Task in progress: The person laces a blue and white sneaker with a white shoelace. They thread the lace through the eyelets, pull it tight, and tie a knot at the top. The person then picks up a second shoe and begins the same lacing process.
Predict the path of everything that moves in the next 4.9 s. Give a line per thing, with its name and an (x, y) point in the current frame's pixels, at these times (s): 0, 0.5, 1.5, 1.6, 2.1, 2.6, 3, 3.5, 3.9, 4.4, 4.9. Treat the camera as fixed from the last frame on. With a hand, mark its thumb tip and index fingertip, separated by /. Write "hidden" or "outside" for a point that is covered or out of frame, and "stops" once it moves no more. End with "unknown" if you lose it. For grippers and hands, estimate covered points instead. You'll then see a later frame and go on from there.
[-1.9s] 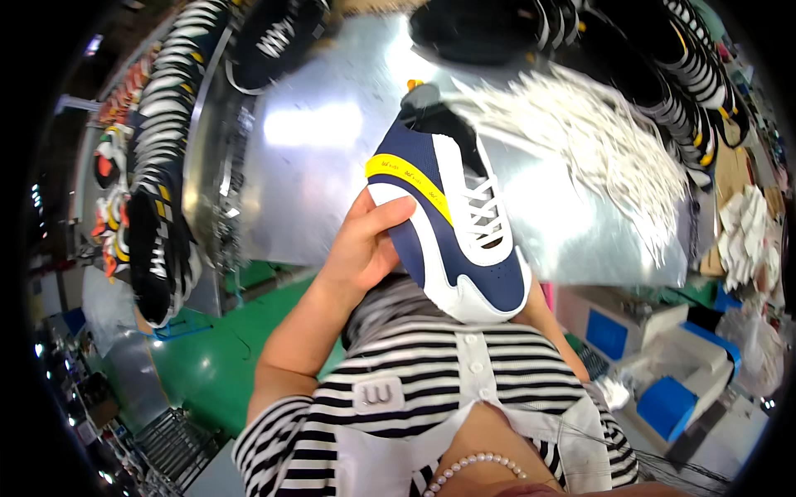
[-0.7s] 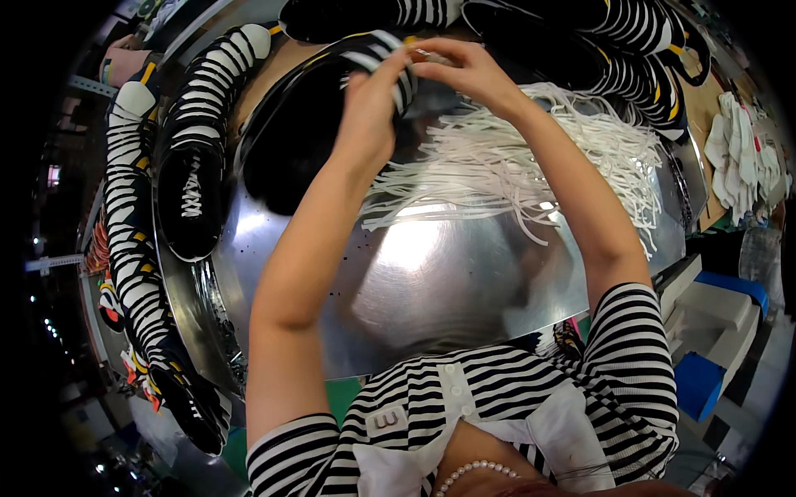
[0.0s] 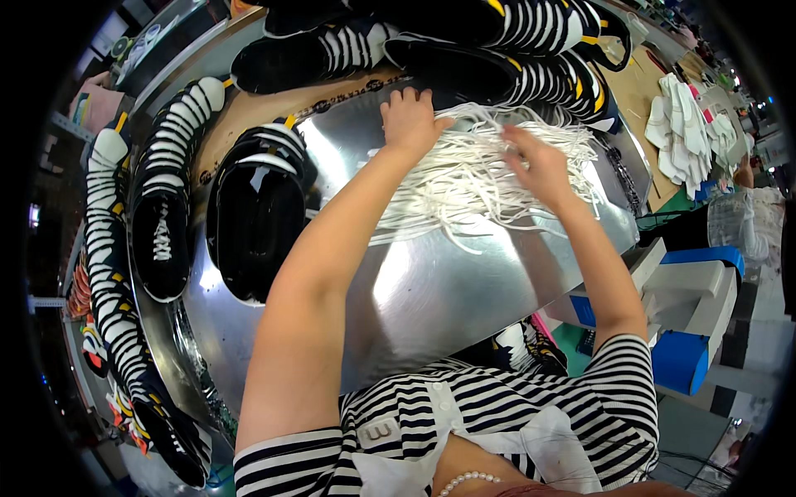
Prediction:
bundle of white shoelaces: (479, 174) (468, 178) (478, 209) (471, 212) (463, 215) (440, 215) stops
lacing hook tool with gray handle: hidden hidden hidden hidden hidden hidden hidden (469, 300) (411, 306) (382, 314) (396, 336)
navy and white sneaker upper: (257, 227) (257, 227) (257, 227) (257, 227) (257, 227) (261, 211) (254, 220) (303, 340) (332, 349) (337, 325) (335, 325)
white shoelace: hidden hidden hidden hidden hidden hidden (390, 279) (433, 383) (389, 323) (359, 316) (375, 333)
left hand: (442, 119)/(433, 104) (356, 202)/(355, 175) (380, 255)/(383, 221) (413, 299)/(428, 270) (344, 268)/(345, 248) (290, 160)/(265, 171) (267, 164)/(261, 158) (222, 381)/(235, 336) (278, 386)/(263, 372) (327, 287)/(365, 290) (347, 316)/(365, 313)
right hand: (509, 154)/(508, 137) (520, 140)/(524, 123) (555, 208)/(562, 187) (557, 245)/(563, 229) (544, 271)/(546, 263) unknown

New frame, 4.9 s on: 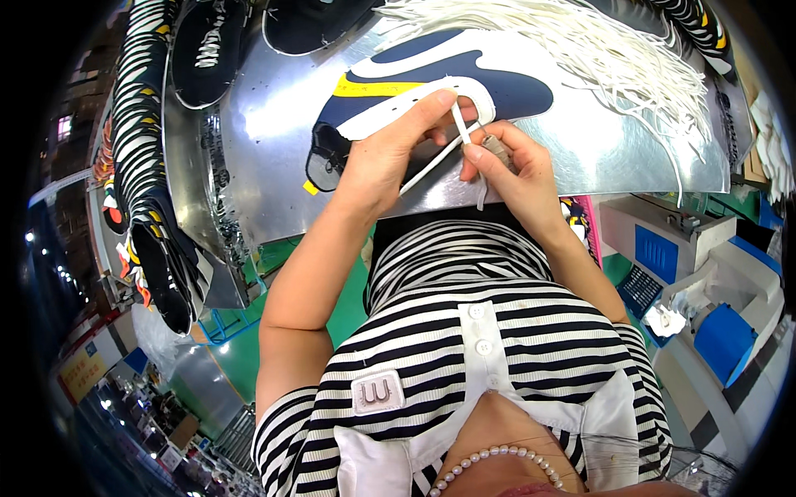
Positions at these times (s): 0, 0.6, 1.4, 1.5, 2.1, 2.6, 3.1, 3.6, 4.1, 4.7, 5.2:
lacing hook tool with gray handle: (495, 149) (516, 132) (517, 112) (517, 109) (530, 54) (482, 111) (562, 211) (476, 98) (482, 148) (489, 154) (527, 96)
navy and white sneaker upper: (423, 106) (417, 106) (392, 130) (383, 120) (401, 99) (392, 87) (397, 133) (405, 134) (414, 128) (409, 129) (400, 132)
white shoelace: (468, 139) (444, 152) (462, 160) (448, 154) (459, 155) (465, 124) (507, 188) (462, 151) (463, 135) (461, 130) (454, 186)
left hand: (444, 95)/(462, 110) (456, 109)/(465, 117) (438, 135)/(435, 139) (417, 125)/(418, 149) (422, 127)/(416, 107) (424, 128)/(416, 108) (415, 153)/(411, 128) (444, 139)/(430, 131) (451, 125)/(430, 130) (424, 147)/(432, 133) (431, 145)/(432, 158)
right hand: (468, 153)/(468, 147) (492, 125)/(498, 119) (472, 124)/(481, 111) (513, 117)/(520, 96) (498, 59)/(509, 48) (463, 132)/(462, 138) (539, 222)/(534, 212) (451, 110)/(448, 97) (480, 152)/(487, 150) (492, 150)/(494, 136) (478, 119)/(497, 71)

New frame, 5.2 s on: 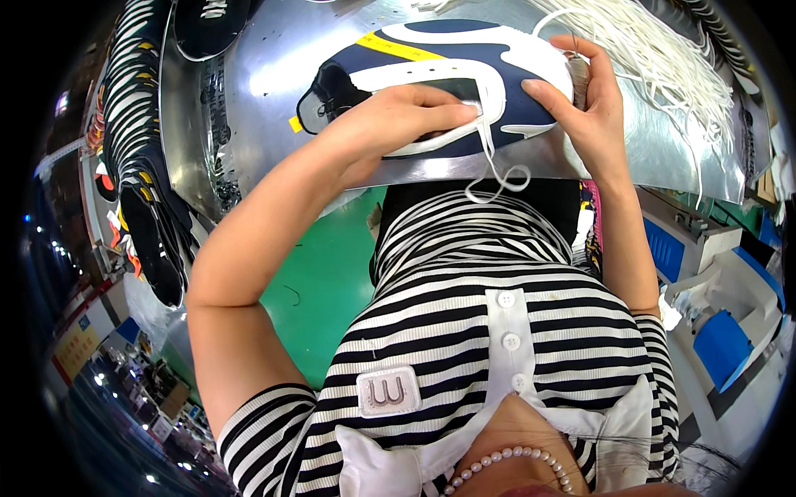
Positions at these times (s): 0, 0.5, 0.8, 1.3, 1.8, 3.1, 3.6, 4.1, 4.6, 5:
lacing hook tool with gray handle: (577, 72) (573, 82) (593, 79) (591, 76) (588, 72) (553, 90) hidden hidden hidden (519, 123)
navy and white sneaker upper: (438, 89) (439, 94) (449, 74) (499, 65) (500, 65) (468, 79) (461, 79) (452, 90) (465, 82) (462, 76)
white shoelace: (489, 155) (489, 151) (423, 79) (536, 111) (553, 101) (518, 110) (511, 112) (515, 88) (507, 90) (487, 81)
left hand: (469, 107)/(464, 123) (469, 98)/(464, 92) (297, 58)/(293, 55) (465, 85)/(473, 72) (543, 51)/(543, 37) (490, 72)/(485, 83) (480, 78)/(480, 89) (442, 70)/(444, 63) (475, 122)/(474, 109) (471, 103)/(448, 80)
right hand: (523, 87)/(546, 42) (538, 83)/(547, 55) (561, 77)/(565, 53) (590, 80)/(607, 64) (558, 70)/(545, 62) (533, 83)/(536, 82) (549, 50)/(543, 50) (509, 36)/(512, 25) (546, 33)/(540, 16) (517, 123)/(522, 108)

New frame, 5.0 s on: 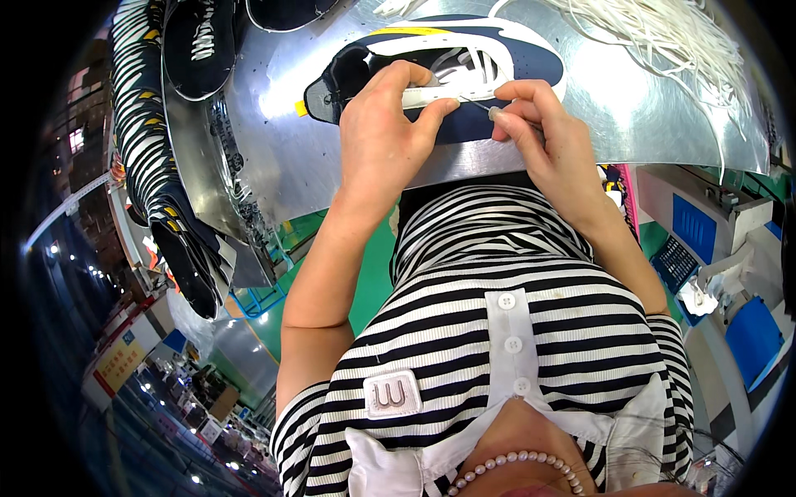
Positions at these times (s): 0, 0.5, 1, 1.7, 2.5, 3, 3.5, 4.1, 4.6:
lacing hook tool with gray handle: (501, 116) (490, 106) (478, 97) (465, 56) (489, 72) (575, 70) (541, 89) (527, 118) (509, 48)
navy and white sneaker upper: (435, 77) (431, 87) (429, 99) (425, 111) (430, 104) (435, 92) (430, 55) (428, 66) (429, 68)
white shoelace: (463, 77) (461, 92) (464, 120) (462, 111) (465, 99) (483, 87) (475, 71) (477, 61) (469, 56)
left hand: (450, 102)/(423, 84) (454, 121)/(433, 105) (457, 139)/(443, 130) (440, 94)/(402, 68) (427, 93)/(398, 57) (441, 122)/(407, 78) (460, 86)/(437, 72) (460, 86)/(452, 67) (471, 85)/(447, 69)
right hand: (499, 116)/(503, 98) (485, 118)/(494, 101) (461, 100)/(452, 89) (446, 74)/(443, 60) (479, 87)/(485, 63) (533, 75)/(548, 63) (505, 95)/(504, 89) (490, 137)/(486, 128) (485, 48)/(491, 32)

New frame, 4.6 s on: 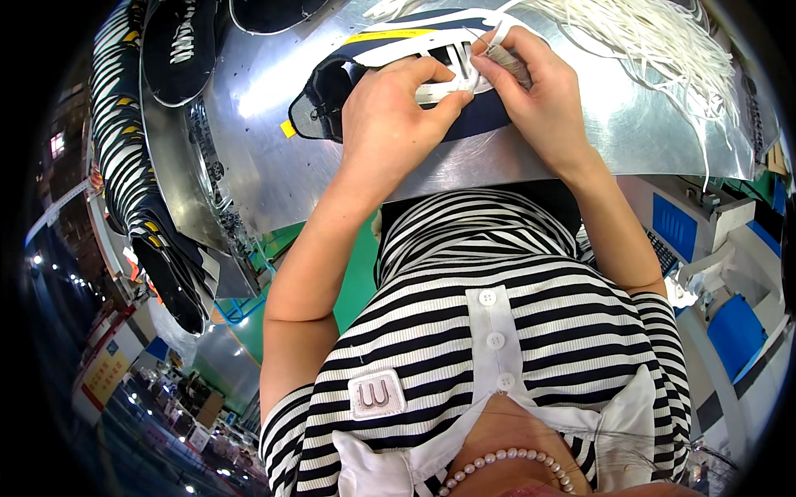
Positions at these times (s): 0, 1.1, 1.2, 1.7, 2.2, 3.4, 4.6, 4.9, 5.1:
lacing hook tool with gray handle: (505, 60) (510, 98) (504, 92) (483, 70) (463, 52) (492, 79) (496, 139) (493, 108) (479, 107)
navy and white sneaker upper: (420, 77) (417, 90) (412, 103) (418, 103) (403, 117) (408, 115) (426, 109) (423, 113) (419, 110)
white shoelace: (464, 67) (469, 124) (443, 121) (466, 105) (451, 105) (449, 111) (460, 107) (449, 100) (448, 94)
left hand: (464, 96)/(438, 78) (444, 130)/(442, 124) (438, 133)/(438, 128) (449, 136)/(438, 124) (434, 97)/(394, 70) (417, 97)/(391, 64) (435, 145)/(419, 127) (437, 142)/(418, 123) (441, 140)/(422, 120)
right hand: (481, 59)/(488, 43) (518, 99)/(503, 69) (469, 109)/(460, 90) outside (435, 72)/(435, 64) (473, 81)/(472, 64) (463, 144)/(470, 142) (450, 116)/(455, 121) (445, 116)/(451, 108)

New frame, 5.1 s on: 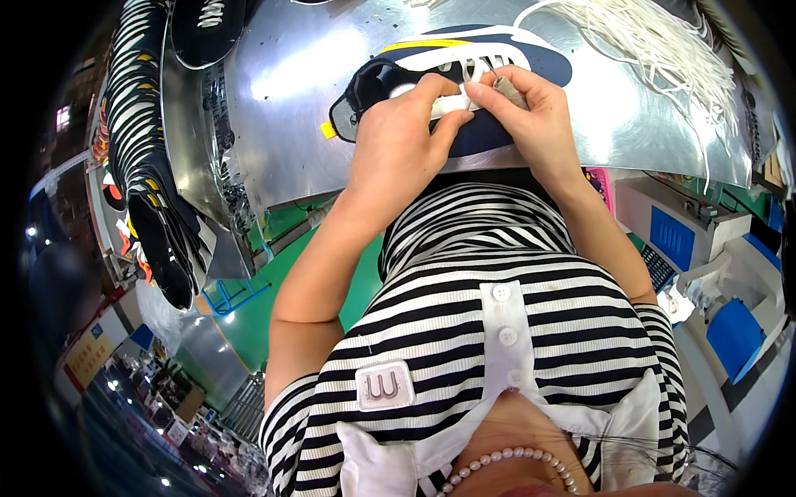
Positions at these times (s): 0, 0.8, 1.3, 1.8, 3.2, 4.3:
lacing hook tool with gray handle: (506, 89) (525, 114) (547, 56) (532, 37) hidden (476, 72)
navy and white sneaker upper: (450, 87) (453, 89) (455, 104) (278, 92) (197, 26) (197, 26)
white shoelace: (479, 75) (493, 87) (498, 106) hidden (198, 21) (198, 21)
navy and white sneaker upper: outside outside outside outside (360, 73) (387, 59)
white shoelace: hidden hidden hidden hidden (593, 171) (465, 136)
left hand: (468, 118)/(450, 98) (469, 124)/(465, 101) (404, 155)/(387, 126) (247, 127)/(245, 65) (481, 96)/(469, 65) (413, 45)/(423, 52)
right hand: (474, 94)/(479, 90) (521, 109)/(524, 109) (528, 62)/(530, 46) (508, 46)/(500, 29) (610, 140)/(601, 120) (441, 69)/(442, 74)

